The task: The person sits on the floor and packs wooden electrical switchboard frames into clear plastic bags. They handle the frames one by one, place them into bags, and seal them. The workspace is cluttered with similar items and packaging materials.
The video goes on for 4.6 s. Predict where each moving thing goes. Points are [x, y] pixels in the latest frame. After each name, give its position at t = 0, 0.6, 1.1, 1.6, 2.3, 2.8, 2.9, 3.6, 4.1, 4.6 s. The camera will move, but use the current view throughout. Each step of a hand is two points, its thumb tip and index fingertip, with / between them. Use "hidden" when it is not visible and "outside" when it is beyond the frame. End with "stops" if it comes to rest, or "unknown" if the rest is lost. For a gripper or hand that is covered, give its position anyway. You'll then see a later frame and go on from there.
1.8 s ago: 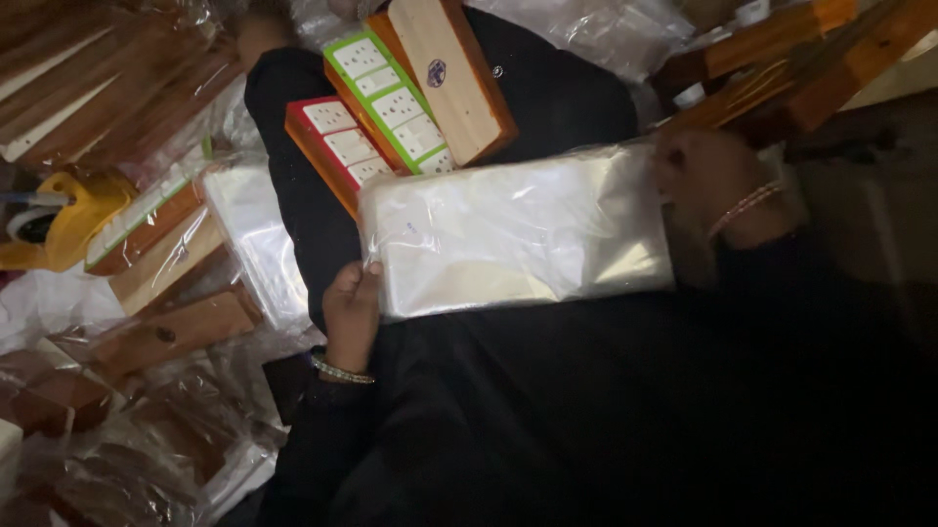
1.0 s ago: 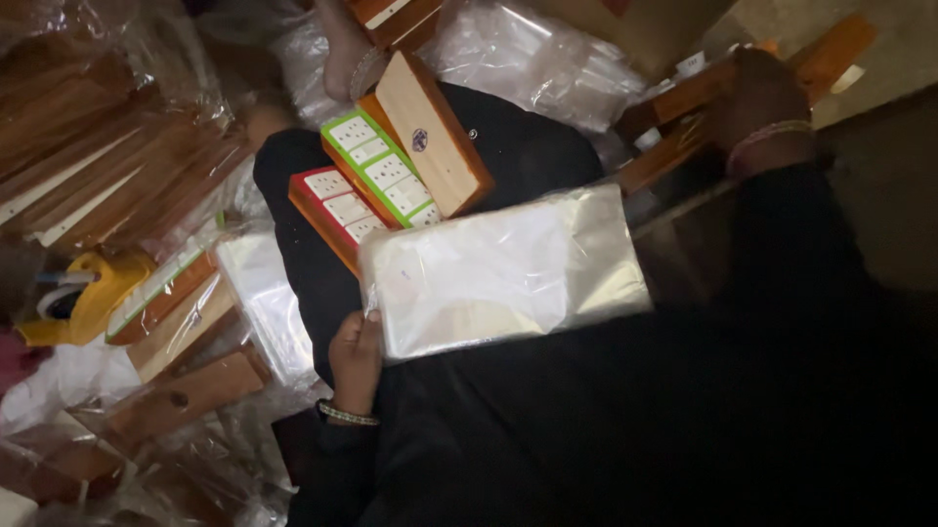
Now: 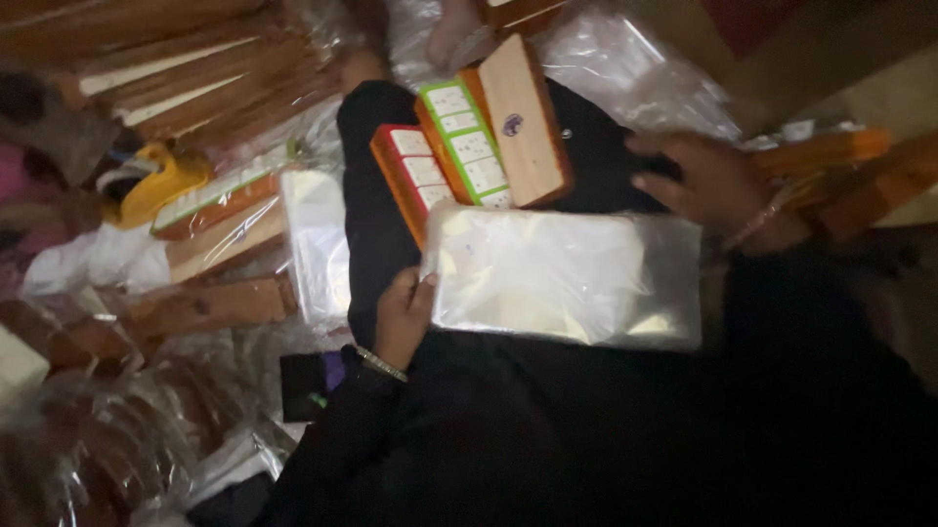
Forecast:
stack of clear plastic bags: [563, 277] [509, 265] [510, 259] [508, 290] [545, 272] [534, 252] [531, 252] [566, 270] [572, 277] [584, 271]
large wooden box with cream panel: hidden outside outside [302, 145] [434, 75] outside hidden hidden hidden hidden
left hand: [432, 277]/[431, 275] [438, 276]/[437, 282] [444, 267]/[445, 275] [434, 266]/[434, 251] [452, 268]/[451, 274] [445, 267]/[447, 270] [446, 266]/[447, 269] [436, 274]/[435, 279] [433, 272]/[428, 272] [452, 284]/[446, 286]
right hand: [635, 185]/[631, 144] outside outside [388, 281]/[363, 223] [469, 194]/[461, 155] outside outside [634, 154]/[617, 125] [709, 272]/[721, 271] [753, 222]/[766, 224]

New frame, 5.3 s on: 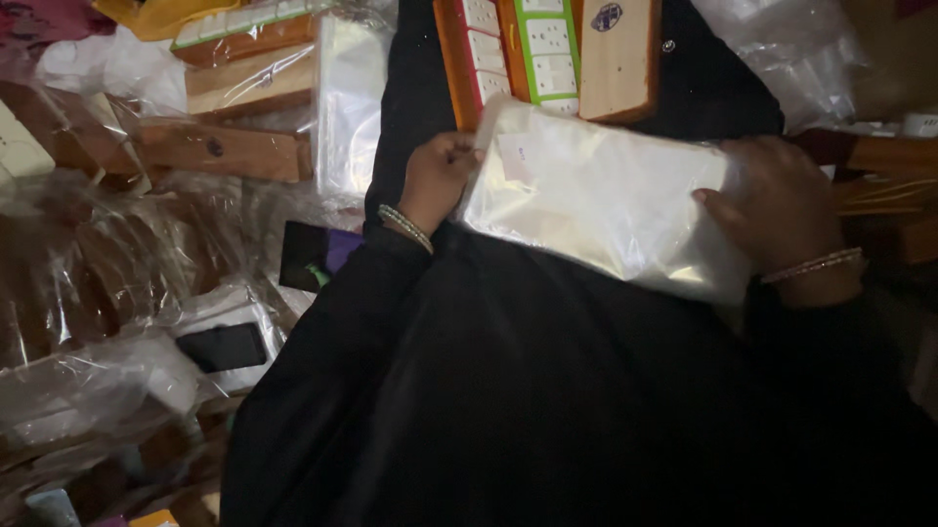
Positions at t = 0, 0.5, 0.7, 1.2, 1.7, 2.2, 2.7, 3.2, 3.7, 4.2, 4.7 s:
stack of clear plastic bags: [604, 202] [610, 198] [615, 198] [622, 198] [629, 203] [633, 209] [647, 198] [640, 197] [636, 195] [653, 202] [651, 201]
clear plastic bag: hidden hidden hidden hidden hidden hidden hidden [528, 136] [523, 148] [544, 154] [513, 156]
left hand: [477, 153]/[473, 143] [468, 153]/[464, 134] [471, 152]/[472, 140] [470, 149]/[477, 144] [514, 198]/[507, 184] [512, 226]/[505, 202] [525, 228]/[511, 218] [511, 165]/[497, 156] [497, 154]/[509, 138] [521, 151]/[512, 155] [446, 132]/[440, 130]
right hand: [698, 197]/[726, 149] [755, 178]/[778, 153] [781, 181]/[800, 150] [773, 182]/[766, 178] [745, 163]/[764, 133] [521, 175]/[532, 142] [537, 134]/[543, 138] [533, 159]/[543, 99] [539, 157]/[541, 111] [549, 164]/[544, 114] [534, 177]/[543, 100]

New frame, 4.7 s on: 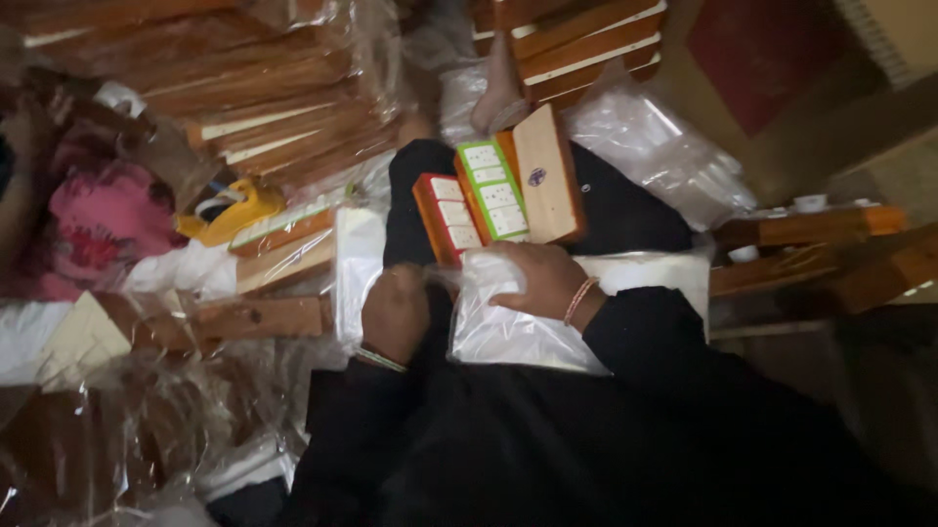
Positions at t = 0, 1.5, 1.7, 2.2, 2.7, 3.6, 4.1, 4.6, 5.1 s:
stack of clear plastic bags: [586, 307] [551, 319] stops
clear plastic bag: [476, 290] [481, 313] [473, 293] [433, 233] [454, 322] [558, 351] [553, 315] [545, 309] [548, 284]
left hand: [420, 280]/[416, 280] [484, 332]/[481, 308] [466, 325]/[452, 324] [487, 332]/[470, 330] [486, 328]/[494, 349] [539, 358]/[547, 351] [504, 250]/[515, 263] [540, 244]/[541, 251] [525, 229]/[531, 233]
right hand: [493, 303]/[488, 246] [502, 333]/[492, 310] [532, 301]/[521, 271] [523, 304]/[510, 271] [526, 284]/[516, 261] [583, 295]/[592, 313] [616, 266]/[594, 270] [568, 256]/[568, 256] [577, 213]/[569, 214]

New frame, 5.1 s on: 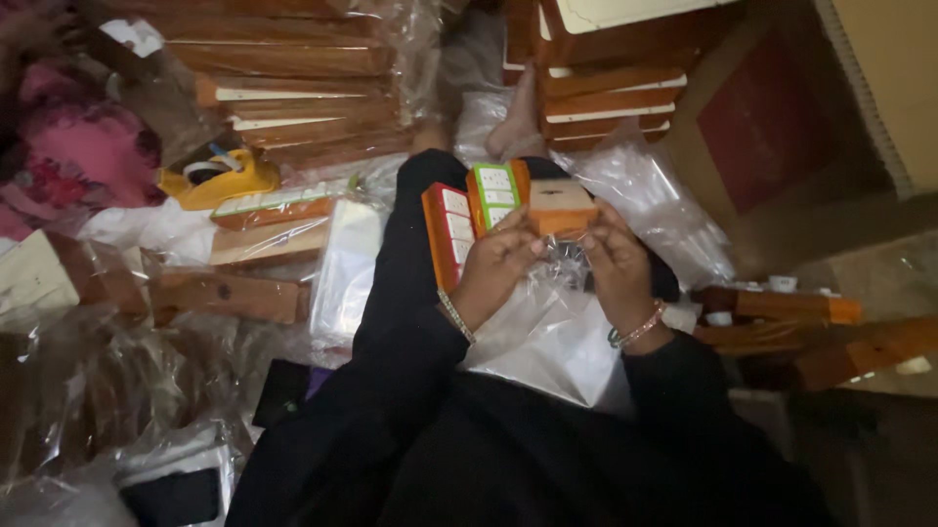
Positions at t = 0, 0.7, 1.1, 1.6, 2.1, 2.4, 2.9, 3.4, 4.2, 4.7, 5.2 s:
stack of clear plastic bags: [572, 337] [572, 337] [572, 337] [572, 337] [572, 337] [572, 337] [572, 337] [572, 337] [572, 337] [537, 311] [542, 313]
long wooden switchboard with red face and stamped back: [560, 208] [406, 290] [380, 305] [373, 314] [407, 301] [435, 301] [426, 315] [437, 266] [382, 256] [239, 258] [234, 259]
clear plastic bag: [550, 300] [408, 353] [375, 391] [357, 383] [388, 332] [425, 306] [405, 322] [427, 268] [383, 262] [244, 259] [238, 262]
left hand: [539, 244]/[542, 250] [379, 337]/[379, 342] [344, 325]/[352, 323] [335, 303]/[340, 298] [376, 298]/[381, 301] [386, 306]/[391, 308] [395, 319]/[389, 305] [433, 357]/[419, 309] [416, 312]/[415, 297] [259, 267]/[267, 267] [468, 282]/[460, 279]
right hand: [587, 238]/[579, 238] [441, 318]/[447, 312] [432, 332]/[439, 325] [437, 333]/[442, 335] [450, 294]/[437, 290] [447, 311]/[443, 289] [434, 349]/[433, 312] [476, 257]/[455, 253] [466, 328]/[459, 257] [604, 296]/[607, 260] [620, 304]/[625, 279]

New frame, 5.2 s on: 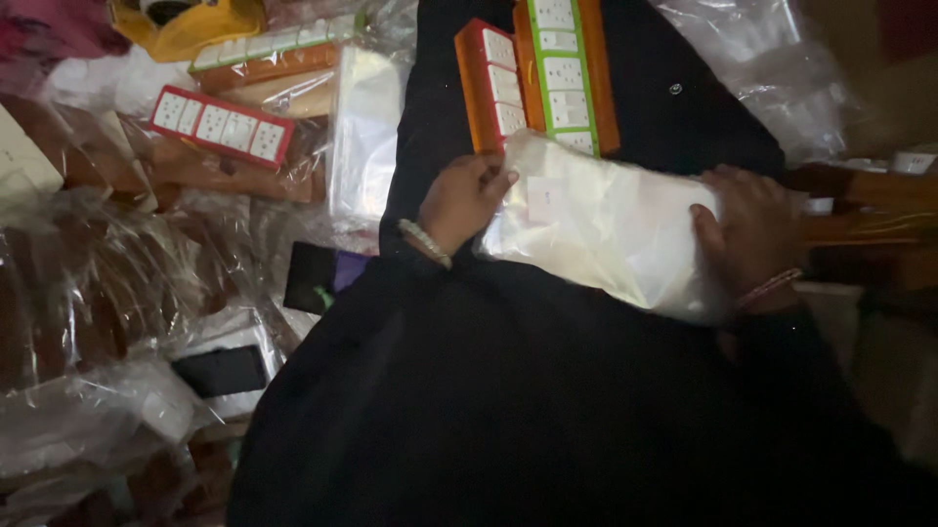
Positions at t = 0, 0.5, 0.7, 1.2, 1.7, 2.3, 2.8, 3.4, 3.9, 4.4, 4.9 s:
stack of clear plastic bags: [608, 228] [613, 232] [611, 235] [621, 236] [610, 229] [656, 229] [638, 237] stops
clear plastic bag: hidden hidden hidden hidden [481, 162] [501, 267] [635, 215] [737, 215] [581, 244] [581, 274] [583, 294]
left hand: [508, 176]/[497, 170] [503, 173]/[511, 172] [511, 171]/[518, 167] [530, 178]/[525, 179] [402, 120]/[401, 128] [439, 314]/[451, 317] [443, 179]/[442, 178] [574, 291]/[580, 275] [527, 245]/[533, 230] [551, 271]/[566, 248] [479, 279]/[484, 298]
right hand: [697, 211]/[708, 178] [693, 213]/[704, 184] [691, 212]/[702, 182] [694, 213]/[704, 183] [693, 209]/[704, 179] [508, 214]/[503, 182] [799, 182]/[842, 143] [579, 302]/[588, 280] [615, 257]/[640, 252] [599, 245]/[604, 259] [634, 238]/[620, 243]

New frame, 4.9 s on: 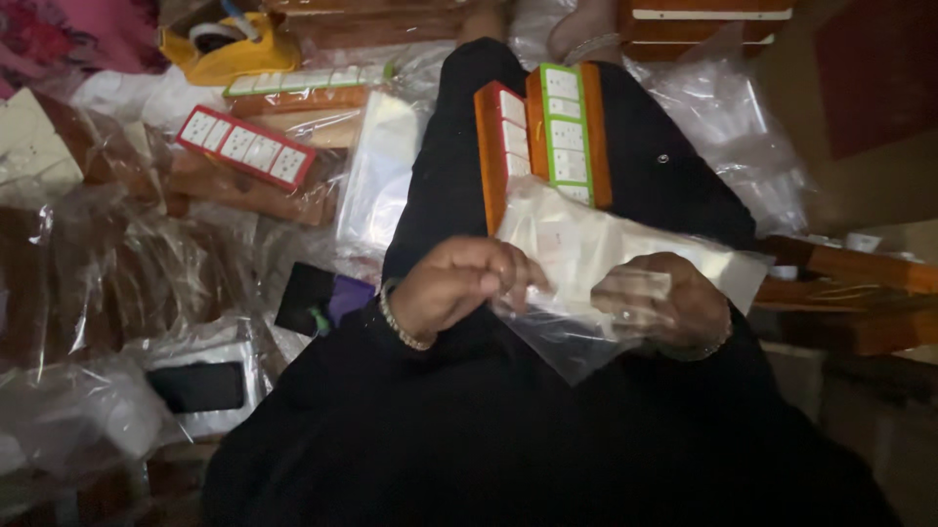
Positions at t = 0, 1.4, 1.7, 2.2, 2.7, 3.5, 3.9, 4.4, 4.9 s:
wooden switchboard with red face: [503, 143] [489, 147] [504, 167] [502, 173] [511, 175] [523, 171] [512, 163] [435, 175] [440, 178]
clear plastic bag: [579, 315] [557, 293] [511, 264] [507, 258] [505, 273] [544, 153] [498, 146] [422, 151] [428, 152]
left hand: [493, 280]/[493, 300] [462, 195]/[450, 117] [477, 216]/[490, 176] [443, 249]/[472, 218] [432, 280]/[439, 279] [440, 193]/[442, 197] [451, 212]/[435, 185] [439, 199]/[419, 153] [444, 208]/[424, 161]
right hand: [625, 274]/[612, 278] [631, 231]/[620, 256] [575, 218]/[558, 228] [529, 212]/[526, 213] [542, 213]/[539, 219] [546, 162]/[548, 123] [537, 206]/[544, 204] [523, 191]/[505, 194] [529, 186]/[523, 186]

